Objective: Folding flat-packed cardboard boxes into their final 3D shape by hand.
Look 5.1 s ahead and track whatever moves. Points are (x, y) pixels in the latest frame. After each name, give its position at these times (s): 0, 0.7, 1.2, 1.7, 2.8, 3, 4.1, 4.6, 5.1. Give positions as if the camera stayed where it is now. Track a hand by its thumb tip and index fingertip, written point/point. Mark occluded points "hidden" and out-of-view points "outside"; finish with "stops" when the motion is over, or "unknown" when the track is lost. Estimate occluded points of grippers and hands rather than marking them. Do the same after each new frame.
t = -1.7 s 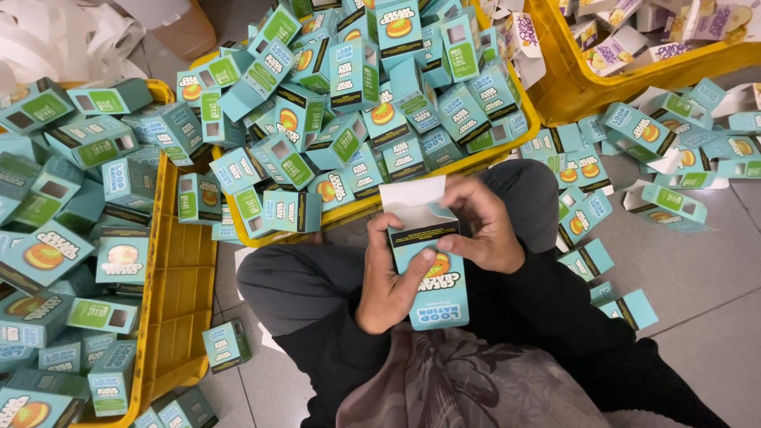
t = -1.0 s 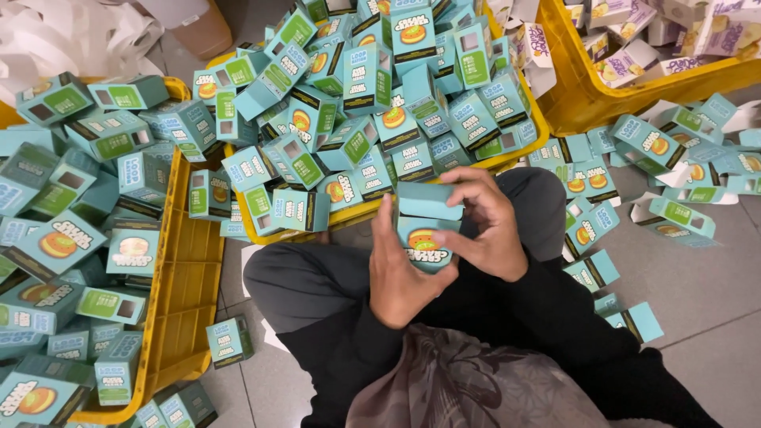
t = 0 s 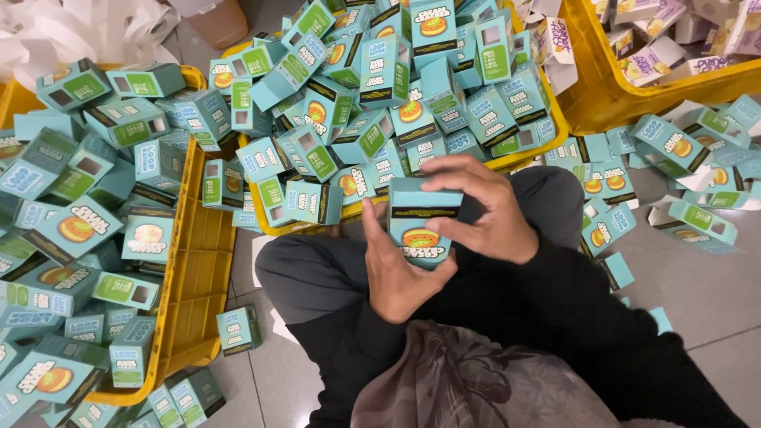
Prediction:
teal cream cracker box: (423, 224) (393, 228) (393, 225) (383, 219) (338, 209) (331, 213) (344, 224) (336, 231) (346, 229)
white cardboard insert: hidden hidden hidden hidden hidden hidden (265, 305) (269, 314) (213, 312)
left hand: (448, 254)/(361, 200) (428, 243)/(329, 196) (429, 237)/(329, 186) (395, 227)/(337, 176) (344, 242)/(312, 208) (340, 260)/(286, 214) (282, 318)/(237, 309) (272, 325)/(256, 318) (209, 335)/(192, 325)
right hand: (424, 224)/(423, 186) (380, 219)/(366, 192) (387, 211)/(369, 187) (400, 186)/(390, 152) (365, 218)/(352, 189) (358, 222)/(345, 193) (364, 235)/(353, 208) (357, 242)/(347, 213) (366, 243)/(354, 207)

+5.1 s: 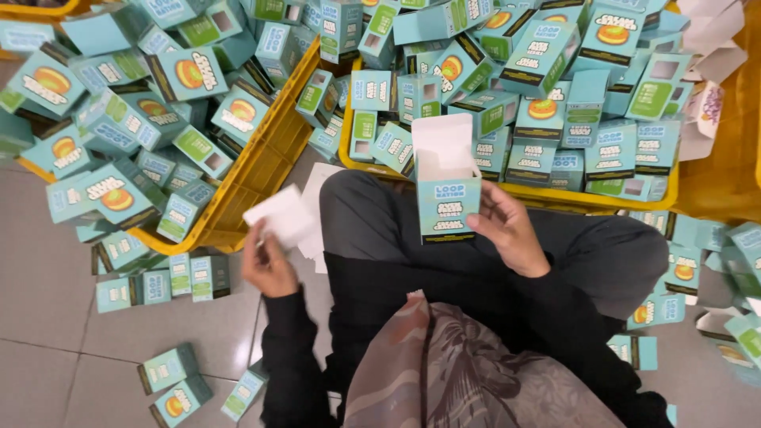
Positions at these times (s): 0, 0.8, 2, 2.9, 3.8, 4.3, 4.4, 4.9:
teal cream cracker box: (448, 199) (458, 225) (455, 191) (450, 195) (455, 193) (458, 197) stops
white cardboard insert: (283, 216) (506, 195) (496, 217) hidden hidden hidden hidden (472, 202)
left hand: (271, 235)/(262, 219) (460, 240)/(462, 219) (464, 201)/(442, 170) (468, 205)/(440, 171) (472, 218)/(428, 176) (469, 220)/(429, 186) (469, 217)/(434, 188) (467, 224)/(424, 178)
right hand: (464, 220)/(464, 181) (487, 220)/(492, 176) (489, 221)/(482, 194) (483, 206)/(477, 204) (469, 206)/(452, 207) (470, 232)/(462, 217) (479, 223)/(471, 234) (493, 229)/(473, 193)

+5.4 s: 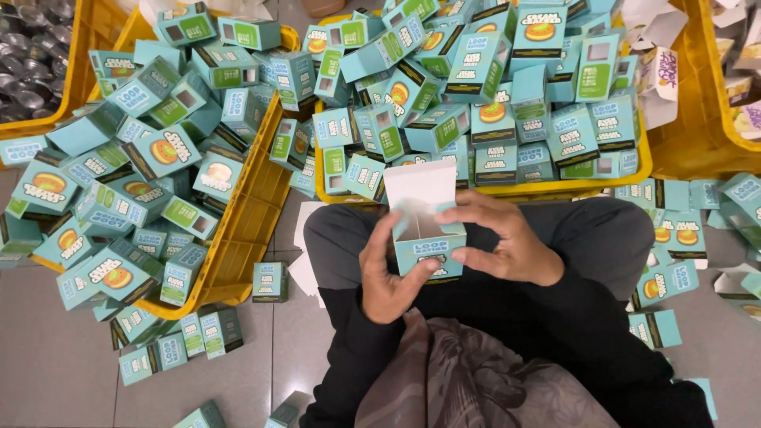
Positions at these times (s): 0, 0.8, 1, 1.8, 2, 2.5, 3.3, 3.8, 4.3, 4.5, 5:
teal cream cracker box: (427, 238) (429, 225) (443, 224) (450, 220) (457, 224) (481, 213) (571, 182) (553, 160) (558, 165) stops
teal cream cracker box: (644, 194) (644, 194) (644, 194) (644, 194) (644, 194) (644, 194) (644, 194) (644, 194) (644, 194) (644, 194) (648, 210)
left hand: (439, 262)/(396, 211) (463, 249)/(380, 192) (469, 253)/(391, 192) (477, 243)/(405, 185) (486, 249)/(426, 185) (499, 236)/(451, 186) (467, 256)/(450, 222) (469, 251)/(465, 236) stops
right hand: (456, 251)/(442, 218) (444, 230)/(443, 205) (451, 208)/(454, 196) (455, 223)/(451, 189) (461, 224)/(457, 195) (480, 217)/(492, 178) (558, 201)/(588, 165) (546, 172)/(580, 139) (674, 218)/(694, 191) (633, 259)/(665, 205) (627, 228)/(628, 207)

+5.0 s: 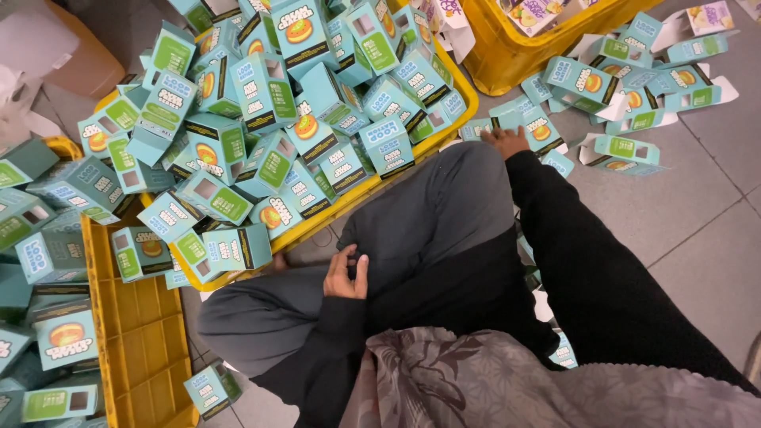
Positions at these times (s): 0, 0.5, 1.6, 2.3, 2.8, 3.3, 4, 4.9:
teal cream cracker box: (493, 128) (553, 68) (334, 237) (341, 252) (333, 265) (332, 297) (313, 298) (320, 289)
left hand: (365, 257)/(357, 247) (362, 258)/(355, 245) (357, 225)/(343, 232) (306, 232)/(329, 211) (354, 260)/(275, 213) (348, 279)/(322, 242) (382, 283)/(264, 254) (389, 281)/(283, 254)
right hand: (491, 149)/(482, 131) (581, 78)/(587, 52) (371, 232)/(367, 197) (378, 234)/(356, 210) (367, 244)/(360, 169) (361, 257)/(359, 234) (340, 261)/(333, 236) (339, 236)/(335, 228)

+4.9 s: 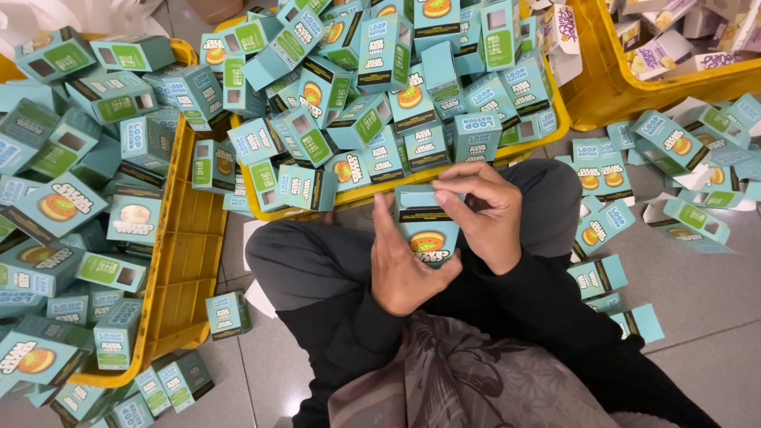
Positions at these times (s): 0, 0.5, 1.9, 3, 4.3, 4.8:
teal cream cracker box: (427, 225) (422, 228) (425, 226) (424, 196) (421, 207) (420, 255)
white cardboard insert: hidden hidden hidden (241, 286) (193, 257) (390, 215)
left hand: (455, 254)/(374, 193) (448, 254)/(380, 184) (446, 248)/(388, 197) (254, 291)/(225, 277) (182, 281)/(188, 263) (415, 258)/(393, 224)
right hand: (436, 192)/(435, 183) (429, 235)/(428, 192) (437, 225)/(427, 210) (433, 176)/(428, 144) (419, 182)/(402, 169) (401, 205)/(391, 221)

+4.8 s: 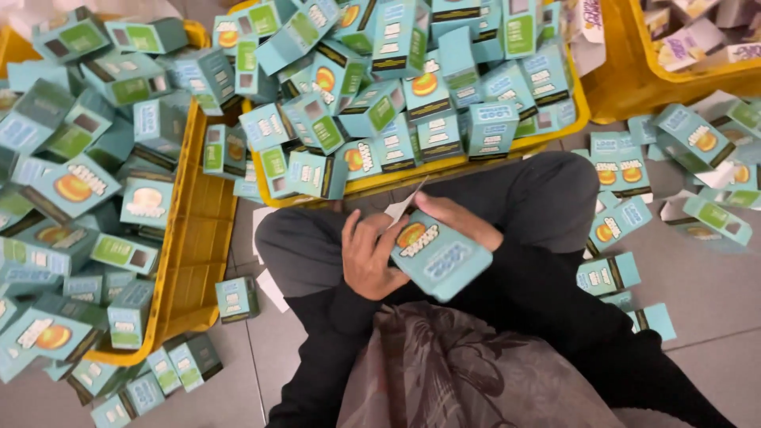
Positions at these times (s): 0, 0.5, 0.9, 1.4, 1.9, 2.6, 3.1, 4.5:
teal cream cracker box: (430, 250) (395, 235) (395, 229) (416, 226) (406, 224) (396, 235) (389, 238) (388, 227)
white cardboard insert: (401, 208) (431, 205) (442, 213) (506, 196) (462, 218) (417, 252) hidden hidden
left hand: (425, 252)/(403, 217) (412, 272)/(396, 232) (396, 260)/(401, 235) (435, 240)/(404, 204) (425, 230)/(397, 202) (415, 236)/(380, 211) (408, 232)/(376, 219) (399, 226)/(361, 204)
right hand: (412, 198)/(401, 214) (439, 213)/(434, 198) (428, 239)/(423, 202) (525, 198)/(512, 171) (469, 218)/(460, 202) (431, 235)/(427, 242) (421, 260)/(393, 247) (405, 224)/(394, 235)

